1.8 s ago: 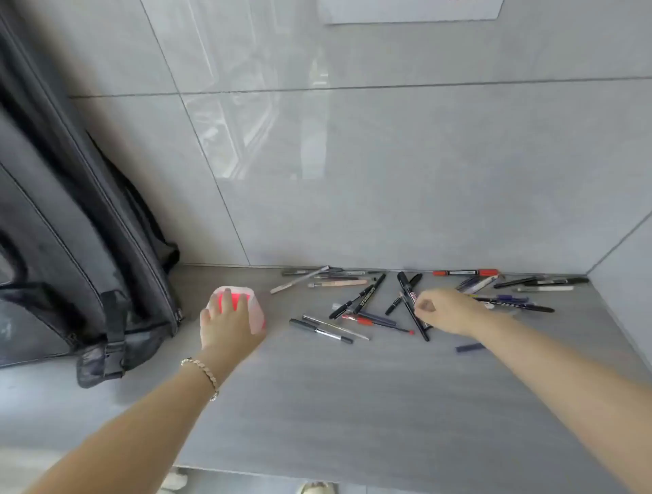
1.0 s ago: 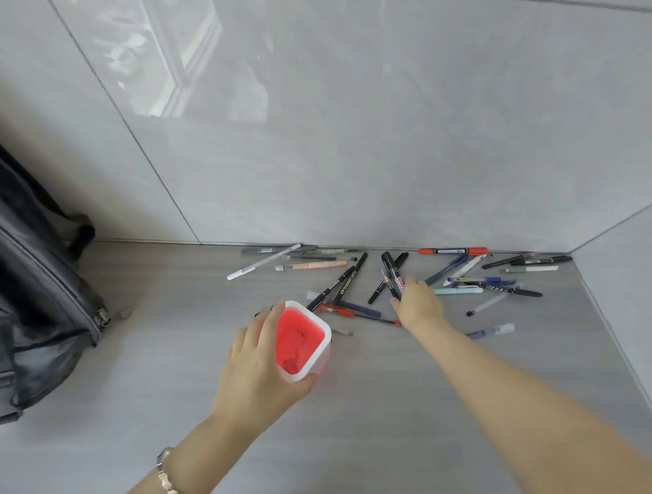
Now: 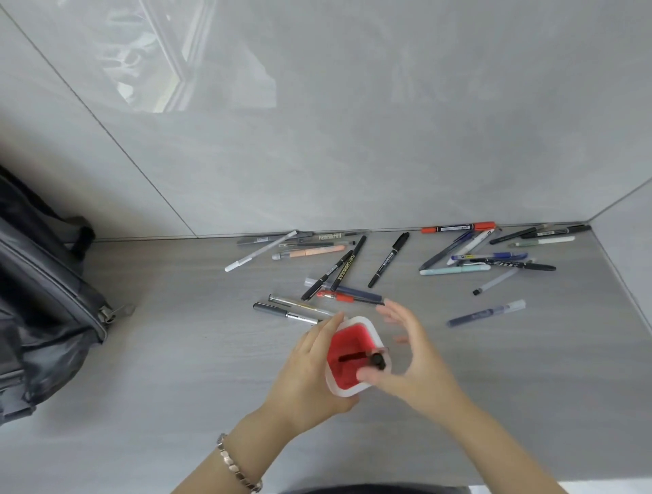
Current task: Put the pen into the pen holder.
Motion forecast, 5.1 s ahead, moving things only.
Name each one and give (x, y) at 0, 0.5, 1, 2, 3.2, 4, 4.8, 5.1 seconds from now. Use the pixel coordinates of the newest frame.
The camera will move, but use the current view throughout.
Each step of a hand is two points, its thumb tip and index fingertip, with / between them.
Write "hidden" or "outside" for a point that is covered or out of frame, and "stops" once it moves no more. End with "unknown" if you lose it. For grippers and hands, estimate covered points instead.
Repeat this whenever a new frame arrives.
red and white pen holder: (356, 355) (387, 347) (389, 347) (392, 346) (392, 349) (398, 357) (390, 344) (390, 337)
pair of clear and black pens: (291, 310) (291, 310) (302, 320) (405, 343) hidden hidden hidden hidden
black pen with gold lettering: (349, 262) (349, 262) (349, 262) (360, 251) (316, 267) (324, 270) (372, 325) (372, 325)
black gel pen: (327, 275) (327, 275) (327, 275) hidden (357, 297) (445, 335) (413, 329) (413, 329)
left hand: (362, 398)/(349, 317) (289, 314)/(287, 285) (277, 334)/(278, 349) (373, 264)/(370, 257) (353, 278)/(363, 271) (334, 292)/(359, 285) (335, 286)/(334, 265) (331, 297)/(324, 285)
right hand: (351, 379)/(378, 302) (377, 394)/(392, 310) (379, 390)/(398, 315) (377, 388)/(396, 314) (375, 390)/(392, 310) (437, 329)/(442, 340) (386, 382)/(404, 306) (385, 377)/(403, 305)

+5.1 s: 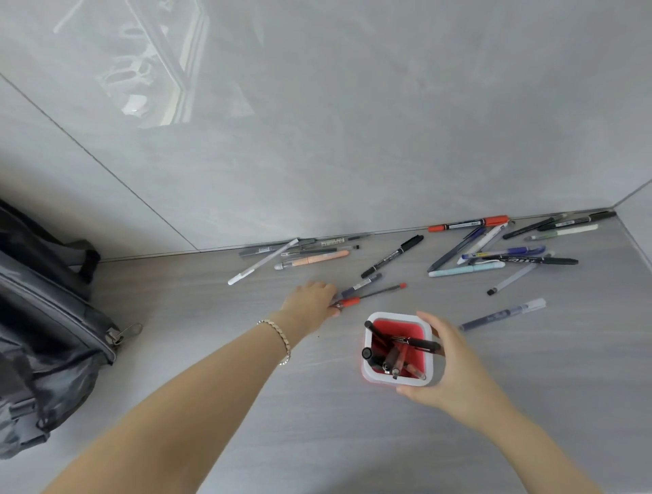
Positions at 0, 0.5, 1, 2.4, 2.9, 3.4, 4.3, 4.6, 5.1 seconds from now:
red and white pen holder: (397, 349) (396, 351) (398, 356) (361, 317) (361, 319) (363, 325) (361, 318) stops
red pen and blue pen bunch: (362, 291) (306, 301) (390, 356) (373, 314) stops
white pen and peach pen bunch: (288, 261) (288, 261) (288, 261) (316, 259) (290, 275) (347, 302) (340, 294) stops
pair of gray pens: (288, 249) (288, 249) (288, 249) (288, 249) (288, 249) (288, 249) (288, 249) (300, 255) (309, 268)
left hand: (337, 305)/(329, 293) (281, 326)/(281, 346) (390, 308)/(383, 299) (290, 276)/(294, 265) (273, 303)/(272, 312) (336, 281)/(334, 277) (307, 244)/(308, 232) (292, 265)/(281, 251) (294, 280)/(291, 281)
right hand: (394, 394)/(410, 315) (394, 394)/(410, 315) (395, 390)/(415, 315) (357, 358)/(376, 288) (361, 354)/(376, 289) (364, 355)/(375, 292) (358, 356)/(374, 290) stops

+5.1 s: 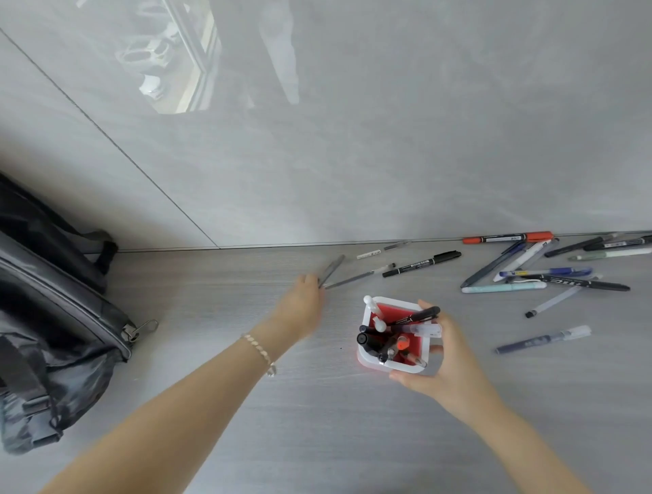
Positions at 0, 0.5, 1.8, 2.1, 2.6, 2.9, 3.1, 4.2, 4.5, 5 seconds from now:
red and white pen holder: (394, 336) (394, 342) (398, 344) (396, 346) (410, 345) (465, 335) (467, 332) (404, 377) (408, 401) (408, 401)
pair of gray pens: (334, 275) (321, 282) (377, 327) (368, 320) (483, 327) (483, 327) (483, 327) hidden hidden hidden
black twin-tip marker: (422, 264) (422, 264) (422, 264) (422, 264) (422, 264) (422, 264) (430, 261) (334, 306) (375, 317) (320, 331)
clear slim pen: (375, 252) (375, 252) (375, 252) (375, 252) (375, 252) (381, 250) (406, 255) (354, 330) (393, 333) (464, 359)
left hand: (319, 287)/(315, 288) (325, 286)/(332, 305) (377, 324)/(372, 301) (369, 317)/(358, 271) (409, 311)/(422, 289) (377, 255)/(362, 239) (421, 277)/(406, 257) (362, 315)/(375, 292) (400, 330)/(419, 310) (325, 307)/(338, 288)
right hand: (388, 378)/(413, 309) (394, 377)/(412, 310) (388, 376)/(410, 317) (388, 375)/(414, 318) (394, 378)/(415, 322) (462, 376)/(482, 329) (456, 375)/(482, 315) (396, 402)/(423, 315) (391, 352)/(386, 329) (486, 377)/(463, 355)

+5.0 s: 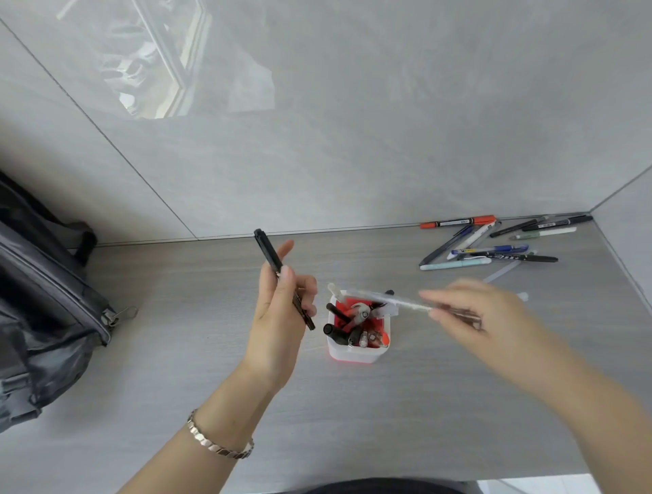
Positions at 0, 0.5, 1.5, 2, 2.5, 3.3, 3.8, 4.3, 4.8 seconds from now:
red and white pen holder: (359, 332) (359, 332) (366, 325) (368, 318) (370, 317) (375, 325) (372, 319) (378, 296) (383, 286)
black twin-tip marker: (284, 279) (317, 283) hidden hidden hidden hidden hidden hidden hidden
clear slim pen: (407, 303) (372, 319) hidden hidden hidden hidden hidden hidden hidden
blue gel pen and frosted pen bunch: (502, 277) (502, 277) (502, 277) (494, 305) (517, 298) (409, 293) (388, 297) stops
black marker and blue pen bunch: (506, 254) (506, 254) (506, 254) (506, 254) (506, 254) (506, 254) (506, 254) (506, 254) (485, 258)
mint green pen: (455, 264) (455, 264) (455, 264) (455, 264) (455, 264) (455, 264) (455, 264) (455, 264) (464, 287)
left hand: (291, 264)/(300, 244) (335, 283)/(329, 266) (374, 369)/(366, 277) (366, 356)/(355, 276) (366, 358)/(345, 268) (372, 298)/(377, 280) (385, 357)/(365, 271) (385, 327)/(366, 254) (384, 322)/(375, 252)
right hand: (424, 313)/(405, 297) (363, 294)/(380, 290) (488, 282)/(519, 295) (485, 283)/(484, 285) (504, 289)/(500, 293) (403, 283)/(414, 265) (395, 288)/(387, 265) (483, 253)/(501, 256) (493, 238)/(493, 243)

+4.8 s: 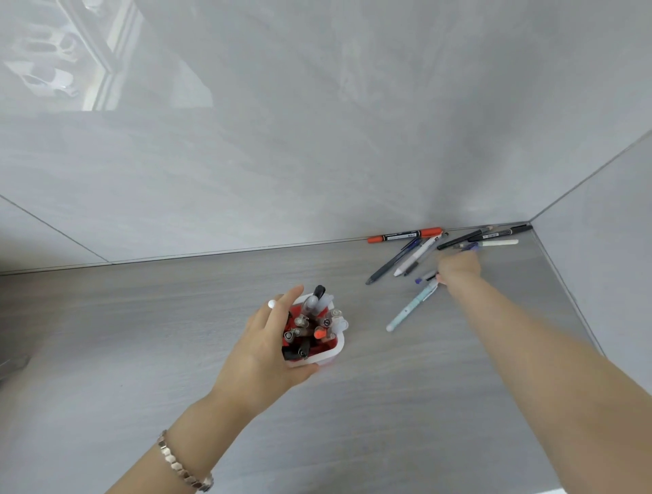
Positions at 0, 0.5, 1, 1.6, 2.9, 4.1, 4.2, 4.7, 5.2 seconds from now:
red and white pen holder: (313, 333) (313, 337) (312, 341) (312, 340) (312, 337) (307, 348) stops
black marker and blue pen bunch: (432, 276) (409, 311) (398, 356) (331, 332) (287, 367) stops
mint green pen: (413, 306) (416, 314) (421, 330) (421, 330) (435, 281) (336, 330) (371, 314) (364, 308) (326, 351)
left hand: (321, 365)/(307, 289) (325, 366)/(304, 283) (322, 369)/(302, 284) (321, 370)/(303, 286) (324, 370)/(310, 291) (316, 329)/(298, 274) (309, 322)/(295, 274) (314, 321)/(302, 280) (326, 366)/(293, 283)
right hand: (440, 252)/(440, 259) (383, 294)/(381, 284) (374, 315)/(371, 314) (319, 315)/(329, 313) (434, 249)/(440, 251) (325, 334)/(324, 307) (375, 318)/(356, 294) (367, 295)/(395, 255) (336, 346)/(323, 325)

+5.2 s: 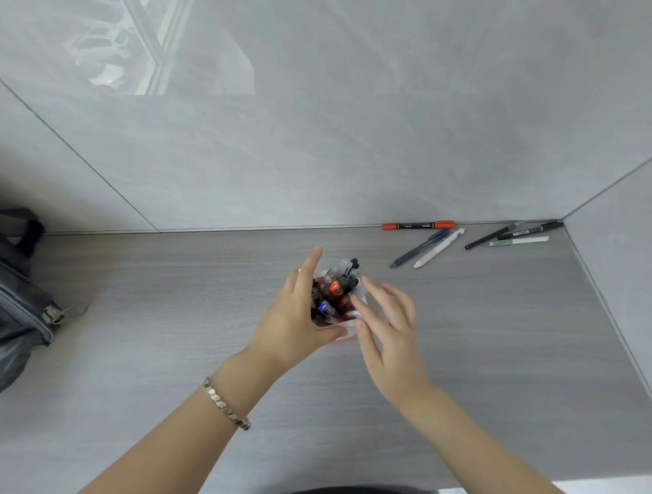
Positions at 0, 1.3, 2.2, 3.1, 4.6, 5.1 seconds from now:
red and white pen holder: (336, 308) (338, 306) (333, 308) (332, 300) (394, 321) (485, 304)
navy pen and white pen bunch: (429, 249) (447, 244) (343, 304) (363, 320) stops
left hand: (351, 329)/(326, 249) (347, 329)/(325, 257) (347, 329)/(324, 252) (351, 328)/(321, 251) (410, 355)/(410, 271) (490, 327)/(475, 251)
right hand: (362, 310)/(350, 293) (425, 246)/(442, 245) (356, 299)/(352, 279) (353, 302)/(343, 273) (400, 329)/(403, 275) (547, 248)/(555, 222)

